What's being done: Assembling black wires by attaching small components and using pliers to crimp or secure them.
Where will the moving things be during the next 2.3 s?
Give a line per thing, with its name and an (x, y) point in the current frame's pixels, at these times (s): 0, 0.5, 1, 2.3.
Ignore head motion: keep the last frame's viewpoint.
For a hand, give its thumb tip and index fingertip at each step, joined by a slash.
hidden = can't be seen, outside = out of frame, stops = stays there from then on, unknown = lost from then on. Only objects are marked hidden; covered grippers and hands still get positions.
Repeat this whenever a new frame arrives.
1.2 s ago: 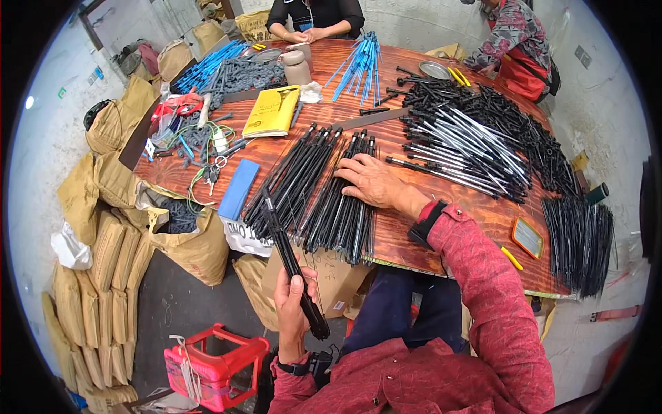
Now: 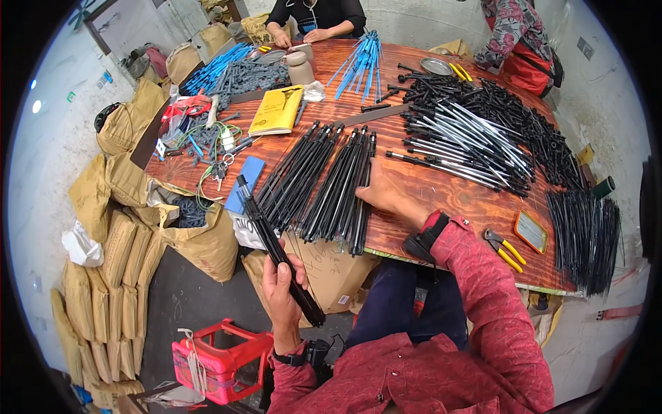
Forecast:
black folded umbrella rib frame: (277, 254) (274, 260) (285, 263) (427, 188)
black folded umbrella rib frame: (364, 195) (398, 183) (422, 189) (472, 193)
left hand: (282, 264)/(280, 241) (276, 268)/(276, 247) (289, 269)/(288, 250) (438, 208)/(436, 193)
right hand: (359, 189)/(375, 163) (402, 172)/(399, 174) (424, 162)/(404, 167) (449, 196)/(448, 190)

